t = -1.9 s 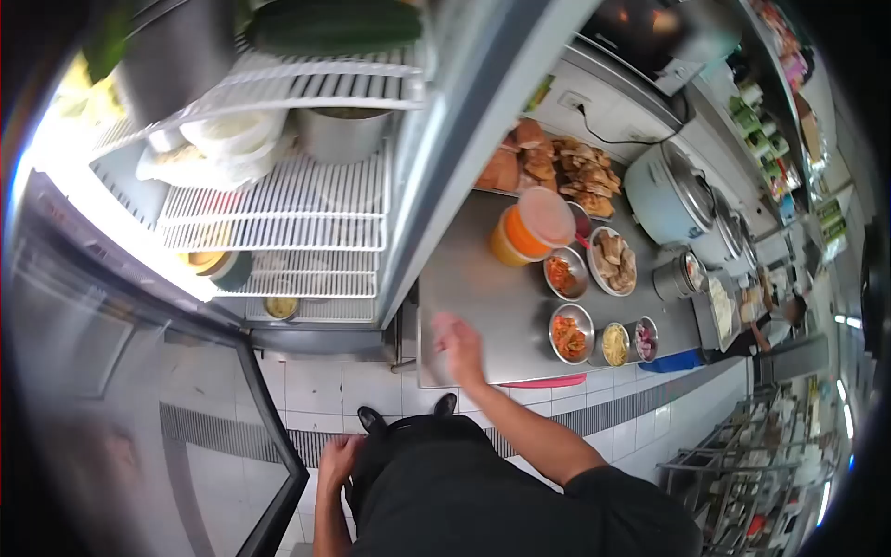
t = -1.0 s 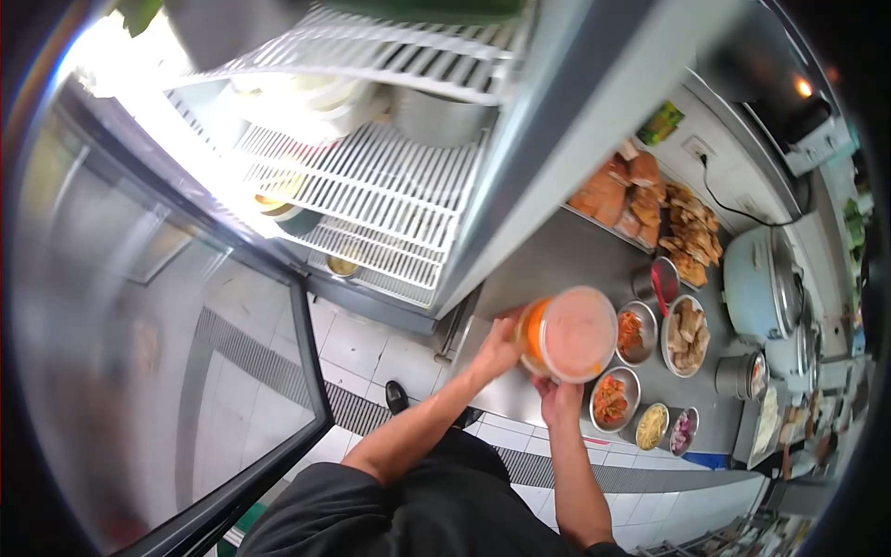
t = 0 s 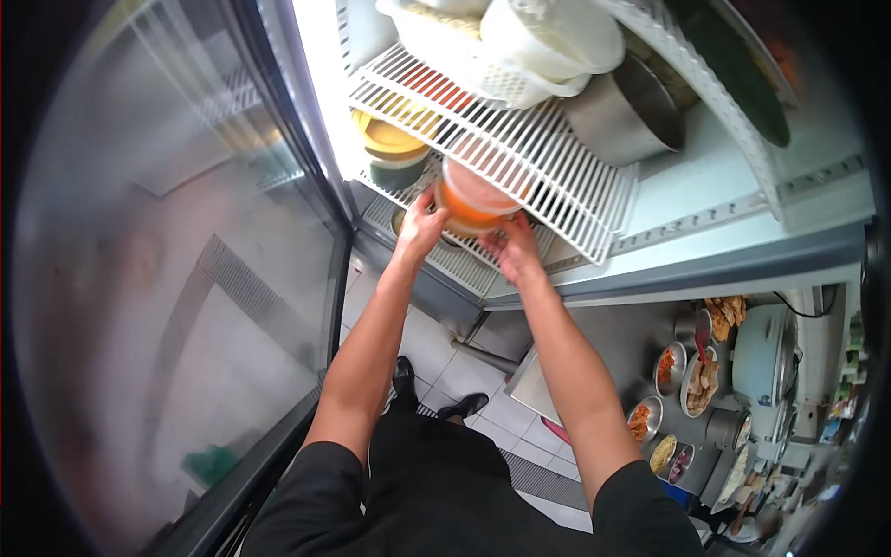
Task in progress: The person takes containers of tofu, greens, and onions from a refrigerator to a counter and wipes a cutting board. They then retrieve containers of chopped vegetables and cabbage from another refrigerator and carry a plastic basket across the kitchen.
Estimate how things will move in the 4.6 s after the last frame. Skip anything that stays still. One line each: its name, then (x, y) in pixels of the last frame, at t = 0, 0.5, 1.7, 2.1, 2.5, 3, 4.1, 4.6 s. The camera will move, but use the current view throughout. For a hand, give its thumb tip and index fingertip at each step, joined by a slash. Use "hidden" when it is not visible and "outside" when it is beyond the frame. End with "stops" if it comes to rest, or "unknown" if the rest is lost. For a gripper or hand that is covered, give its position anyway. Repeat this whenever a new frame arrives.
steel pot of tofu triangles: hidden (455, 238) (460, 257) (464, 285) (482, 321) (475, 338) (684, 477) (724, 462)
steel pot of dark mushrooms: hidden hidden hidden (432, 280) (432, 284) hidden (726, 502) (726, 502)
glass refrigerator door: (188, 265) (188, 265) (188, 265) (188, 265) (188, 265) (188, 265) hidden (310, 341)
left hand: (447, 208)/(438, 182) (441, 252)/(443, 256) (432, 250)/(432, 250) (429, 275)/(425, 277) (411, 291)/(405, 294) (452, 344)/(455, 334) (727, 494)/(729, 488) (513, 406)/(505, 392)
right hand: (497, 220)/(501, 205) (464, 362)/(459, 361) (475, 272)/(475, 277) (473, 291)/(472, 295) (490, 328)/(490, 332) (533, 361)/(530, 360) (695, 500)/(694, 496) (722, 480)/(724, 474)

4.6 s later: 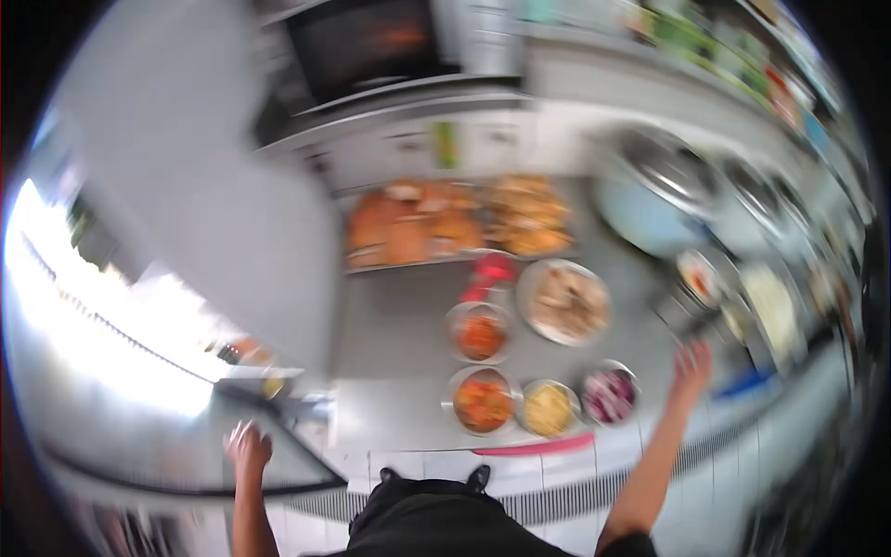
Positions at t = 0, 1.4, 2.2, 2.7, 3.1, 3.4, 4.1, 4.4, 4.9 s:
steel pot of leafy greens: hidden (103, 260) (494, 438) (679, 440) (715, 335) stops
glass refrigerator door: (188, 439) (135, 413) stops
left hand: (266, 436)/(256, 429) (79, 310)/(88, 294) (394, 485)/(394, 437) (665, 451)/(662, 425) (645, 477)/(653, 467) (457, 497)/(457, 493) (263, 476)/(264, 473) (267, 483)/(267, 477) (254, 416)/(259, 409)
right hand: (695, 355)/(701, 343) (90, 313)/(96, 267) (427, 534)/(485, 503) (660, 474)/(682, 459) (679, 413)/(693, 402) (594, 500)/(588, 498) (456, 492)/(459, 486) (437, 510)/(443, 506) (447, 538)/(451, 536)

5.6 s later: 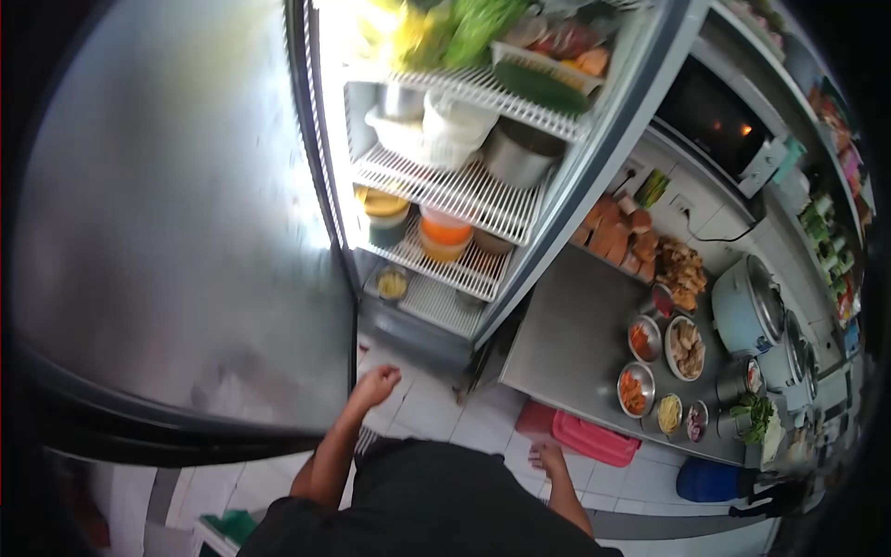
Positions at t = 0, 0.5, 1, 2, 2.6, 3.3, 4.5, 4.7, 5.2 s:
steel pot of white cubes: (471, 301) (471, 301) (471, 301) (450, 319) (581, 451) (719, 436) (728, 414) stops
steel pot of chopped red onion: (696, 421) (696, 421) (696, 421) (696, 421) (696, 421) (696, 421) (737, 387) (691, 362) (590, 298)
left hand: (399, 375)/(397, 370) (367, 379)/(368, 375) (434, 338)/(437, 343) (434, 323)/(435, 325) (570, 440)/(575, 437) (712, 444)/(711, 441) (678, 387)/(676, 388) (679, 352)/(676, 356) (580, 299)/(574, 299)
right hand: (533, 447)/(532, 448) (521, 451)/(520, 452) (525, 470)/(526, 469) (502, 467)/(505, 466) (560, 501)/(559, 502) outside (743, 404)/(737, 409) (708, 375)/(703, 382) (677, 425)/(673, 433)

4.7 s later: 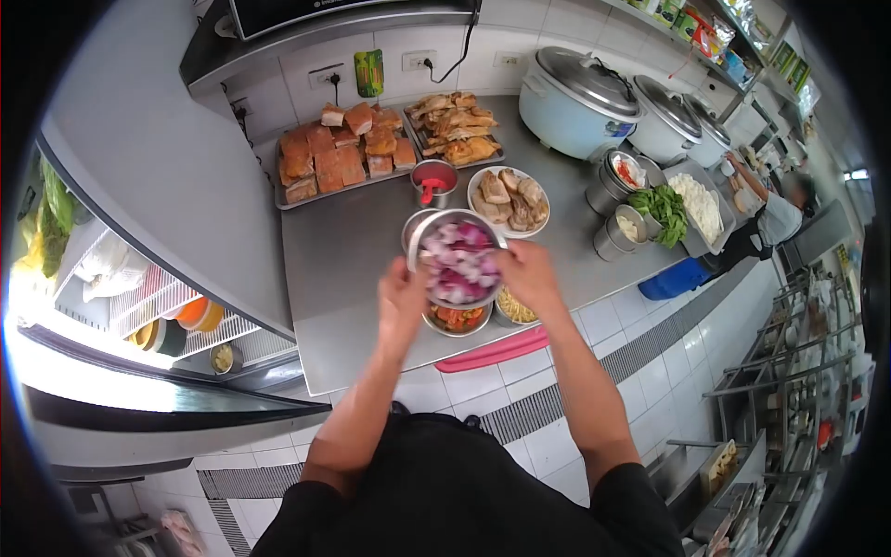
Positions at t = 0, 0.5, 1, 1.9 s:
steel pot of chopped red onion: (458, 259) (329, 257) (318, 235) (310, 231)
steel pot of yellow vegetable strips: (517, 306) (520, 297) (464, 267) (332, 282)
left hand: (420, 266)/(426, 268) (313, 270)/(313, 272) (322, 262)/(316, 251) (312, 268)/(306, 248)
right hand: (504, 251)/(508, 260) (545, 300)/(548, 310) (500, 271)/(505, 278) (456, 278)/(453, 254)

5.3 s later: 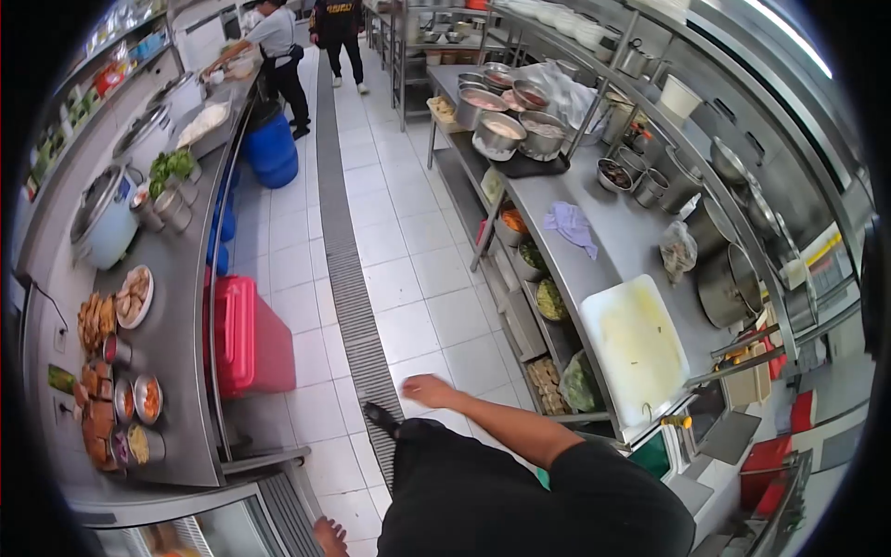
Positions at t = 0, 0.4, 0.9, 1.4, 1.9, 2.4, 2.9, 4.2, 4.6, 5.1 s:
lavender cleaning cloth: (571, 227) (571, 227) (543, 185) (323, 348) (173, 437) (278, 448) (356, 490) (338, 505) (422, 529) (644, 397)
left hand: (326, 519)/(329, 517) (366, 468)/(366, 468) (401, 414)/(396, 416) (320, 334)/(313, 334) (191, 433)/(177, 430) (252, 434)/(256, 436) (358, 519)/(357, 520) (338, 503)/(339, 499) (436, 522)/(440, 520) (684, 337)/(681, 332)
right hand: (402, 393)/(405, 389) (572, 248)/(584, 246) (533, 192)/(545, 188) (393, 305)/(382, 301) (473, 364)/(475, 367) (354, 417)/(361, 413) (371, 512)/(384, 493) outside outside outside

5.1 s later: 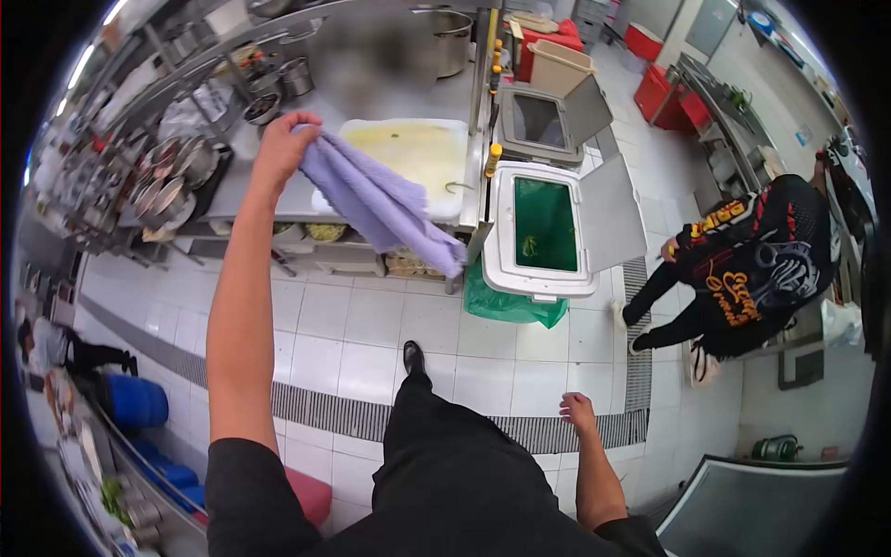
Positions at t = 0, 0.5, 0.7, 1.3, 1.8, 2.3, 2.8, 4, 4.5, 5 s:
lavender cleaning cloth: (376, 199) (440, 189) (534, 237) (371, 132) (448, 171) (410, 142) (403, 146) (403, 143) (402, 150) (310, 122)
left hand: (320, 132)/(321, 132) (464, 182)/(463, 186) (516, 199)/(520, 205) (384, 137)/(378, 121) (469, 169)/(465, 167) (417, 144)/(417, 147) (409, 159)/(414, 145) (409, 157)/(413, 144) (411, 150)/(411, 143) (323, 116)/(319, 112)
right hand: (566, 399)/(563, 399) (521, 397)/(520, 403) (527, 378)/(526, 383) (539, 327)/(536, 331) (530, 273)/(527, 277) (484, 196)/(478, 199) (445, 173)/(443, 176) (449, 177)/(446, 180) (449, 177)/(445, 181) (439, 170)/(438, 175)

